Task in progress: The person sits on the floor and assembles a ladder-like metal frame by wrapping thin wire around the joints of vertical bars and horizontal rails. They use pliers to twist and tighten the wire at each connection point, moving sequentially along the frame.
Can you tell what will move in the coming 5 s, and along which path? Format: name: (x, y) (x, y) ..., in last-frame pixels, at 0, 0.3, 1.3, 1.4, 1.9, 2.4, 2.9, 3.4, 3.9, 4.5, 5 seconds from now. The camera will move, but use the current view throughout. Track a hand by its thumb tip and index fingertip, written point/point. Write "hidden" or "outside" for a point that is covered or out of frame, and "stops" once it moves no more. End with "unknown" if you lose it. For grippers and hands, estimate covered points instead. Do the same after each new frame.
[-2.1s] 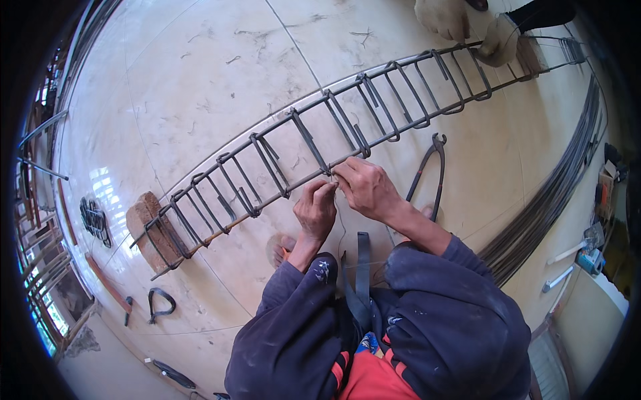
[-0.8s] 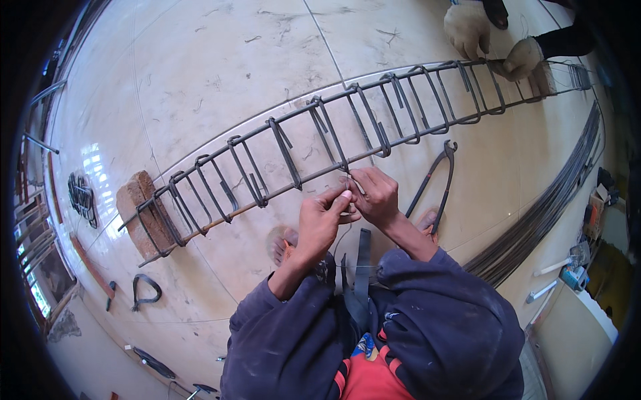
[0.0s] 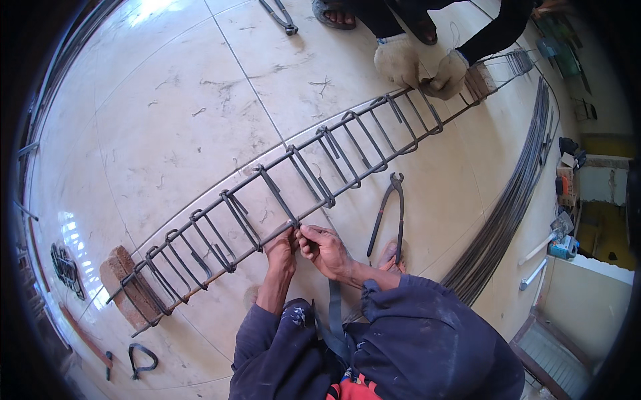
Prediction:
long dark metal pincer pliers: (391, 210) (391, 210) (383, 212) (384, 216) (354, 247) (341, 243) (339, 242) (338, 242) (336, 248) stops
thin tie wire: (312, 243) (339, 249) (323, 267) (331, 267) (328, 273) (328, 269) (330, 271) (328, 254) (325, 255) (327, 260) (340, 274)
left hand: (288, 222)/(296, 223) (288, 224)/(296, 223) (304, 233)/(319, 228) (305, 231)/(320, 229) (311, 229)/(321, 232) (313, 235)/(318, 232) (317, 237)/(321, 235) (298, 229)/(304, 221) (298, 224)/(306, 219) (302, 214)/(310, 212) (320, 232)/(343, 222)
right hand: (305, 226)/(298, 235) (312, 240)/(310, 241) (380, 223)/(387, 214) (380, 230)/(386, 223) (365, 262)/(364, 255) (364, 260)/(354, 251) (362, 259)/(352, 249) (342, 254)/(336, 253) (345, 261)/(342, 266) (348, 262)/(345, 271) (354, 257)/(358, 269)

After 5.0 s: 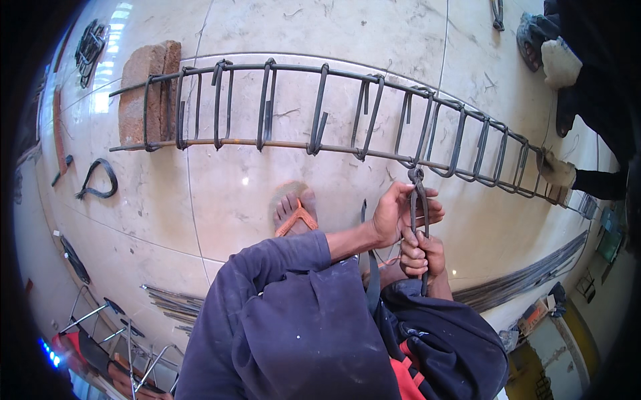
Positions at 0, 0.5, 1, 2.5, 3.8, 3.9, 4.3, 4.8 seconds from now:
long dark metal pincer pliers: (419, 210) (422, 218) (422, 215) (397, 209) hidden hidden hidden hidden
thin tie wire: (393, 234) (390, 253) hidden hidden (395, 213) (400, 217) stops
left hand: (411, 185)/(434, 194) (442, 196)/(432, 205) (437, 192)/(426, 212) (385, 164)/(386, 148) (389, 164)/(382, 152) (385, 162)/(382, 148) (386, 168)/(388, 151) (388, 160)/(380, 151)
right hand: (421, 230)/(415, 243) (411, 236)/(411, 235) (418, 246)/(419, 226) (396, 235)/(396, 211) (428, 177)/(436, 154) (414, 175)/(420, 151) (411, 169)/(412, 152) (411, 164)/(411, 155)

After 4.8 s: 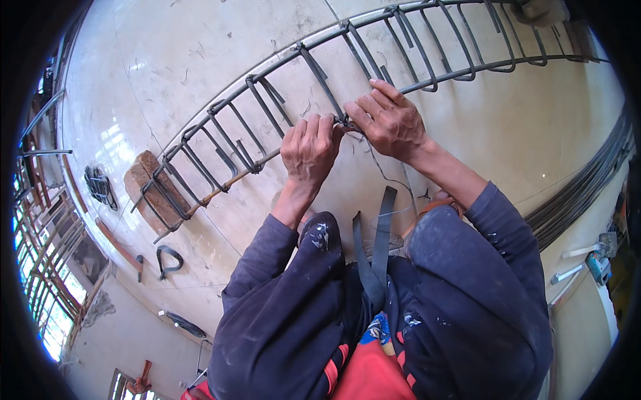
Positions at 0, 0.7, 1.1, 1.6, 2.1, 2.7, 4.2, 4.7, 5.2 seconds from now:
long dark metal pincer pliers: hidden hidden hidden (437, 158) (441, 149) (433, 140) (403, 156) (389, 155) (392, 163)
thin tie wire: (389, 178) (387, 178) (388, 179) (393, 172) (391, 155) (391, 164) (376, 171) (366, 168) (371, 181)
left hand: (344, 124)/(327, 123) (343, 124)/(331, 124) (344, 123)/(332, 129) (352, 118)/(335, 124) (353, 117)/(342, 121) (355, 119)/(344, 124) (354, 116)/(340, 119) (349, 117)/(339, 115) (367, 151)/(372, 148)
right hand: (360, 115)/(354, 106) (356, 116)/(357, 113) (362, 117)/(359, 113) (443, 185)/(452, 158) (459, 177)/(449, 162) (459, 174)/(462, 163) (418, 189)/(413, 170) (388, 181)/(383, 163) (388, 196)/(378, 187)

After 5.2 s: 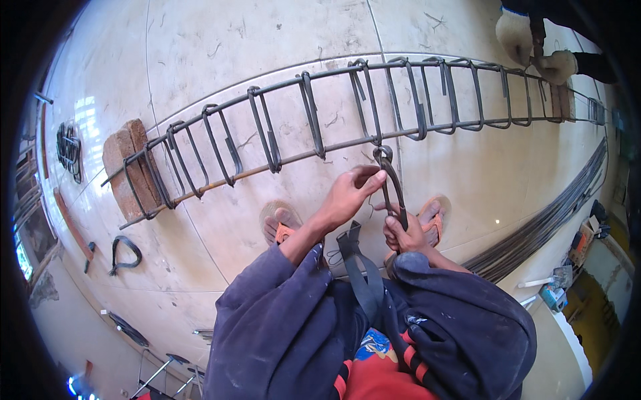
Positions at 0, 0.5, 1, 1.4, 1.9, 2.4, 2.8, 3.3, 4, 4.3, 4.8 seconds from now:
long dark metal pincer pliers: (393, 188) (390, 200) (411, 190) (392, 185) (359, 181) (360, 188) (369, 198) (368, 195) (375, 196) (373, 199) (376, 204)
thin tie wire: (371, 202) (374, 228) (376, 222) (378, 218) (347, 198) hidden hidden hidden (390, 225) (392, 221) (399, 225)
left hand: (381, 172)/(380, 172) (399, 164)/(390, 187) (422, 153)/(408, 168) (389, 190)/(378, 174) (337, 148)/(345, 136) (361, 182)/(359, 157) (395, 162)/(381, 172) (395, 164)/(379, 174) (397, 169)/(388, 177) (400, 172)/(378, 176) (402, 171)/(381, 175)
right hand: (386, 218)/(375, 209) (392, 231)/(379, 239) (413, 225)/(428, 207) (394, 219)/(396, 213) (352, 203)/(351, 201) (346, 211)/(337, 218) (365, 218)/(354, 232) (360, 222)/(378, 204) (379, 217)/(351, 223) (377, 218)/(354, 222) (374, 276)/(380, 261)

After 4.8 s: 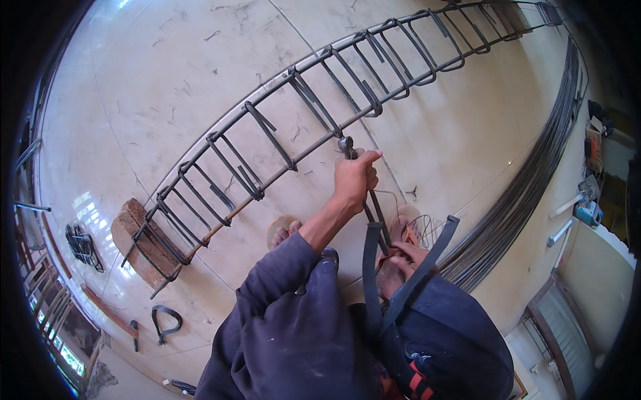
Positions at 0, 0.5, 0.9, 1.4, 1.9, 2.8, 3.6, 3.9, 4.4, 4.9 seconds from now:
long dark metal pincer pliers: (368, 194) (383, 184) (385, 175) (383, 176) (390, 183) (392, 182) (388, 184) (384, 183) (379, 171) (377, 179)
thin tie wire: (398, 205) (413, 197) (408, 198) (400, 198) (392, 199) (394, 199) hidden hidden (433, 193) (385, 190)
left hand: (379, 152)/(361, 164) (384, 145)/(375, 153) (384, 142)/(384, 154) (390, 146)/(385, 156) (388, 132)/(374, 157) (387, 133)/(375, 157) (387, 139)/(378, 157) (387, 140)/(375, 156) (380, 136)/(375, 150) (375, 140)/(379, 149)
right hand: (398, 262)/(399, 245) (499, 268)/(512, 229) (385, 209)/(400, 180) (390, 203)/(394, 198) (400, 200)/(399, 201) (400, 202)/(401, 209) (408, 190)/(385, 217) (479, 209)/(459, 208) (400, 225)/(410, 175) (377, 206)/(384, 220)

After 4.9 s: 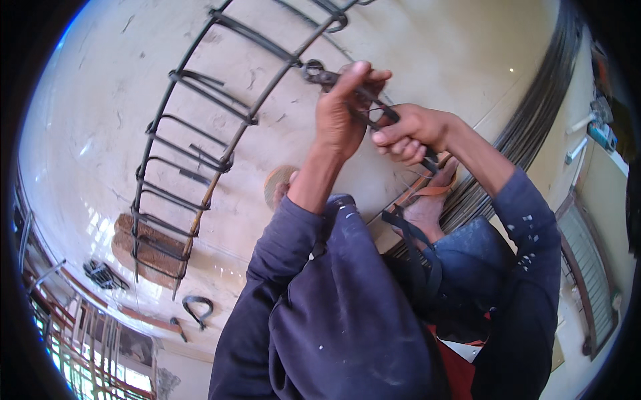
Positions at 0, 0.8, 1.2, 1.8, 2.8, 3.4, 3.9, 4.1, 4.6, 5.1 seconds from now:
long dark metal pincer pliers: (366, 105) (363, 122) (368, 111) (364, 106) (358, 116) (363, 107) (360, 111) (361, 118) (368, 132) (388, 113)
thin tie wire: (379, 118) (435, 180) (410, 152) (374, 116) (426, 178) (445, 120) (398, 176) (381, 196) (445, 196) (412, 225)
left hand: (351, 58)/(360, 67) (357, 57)/(348, 86) (358, 55)/(357, 69) (347, 60)/(353, 72) (350, 58)/(347, 88) (351, 58)/(350, 81) (365, 62)/(364, 76) (361, 66)/(361, 85) (358, 91)/(354, 89) (384, 106)/(374, 88)
right hand: (372, 140)/(385, 154) (367, 135)/(376, 163) (536, 106)/(534, 87) (375, 143)/(384, 144) (384, 125)/(367, 165) (388, 164)/(394, 133) (389, 144)/(397, 159) (371, 152)/(372, 147) (386, 141)/(368, 170) (399, 152)/(401, 137)

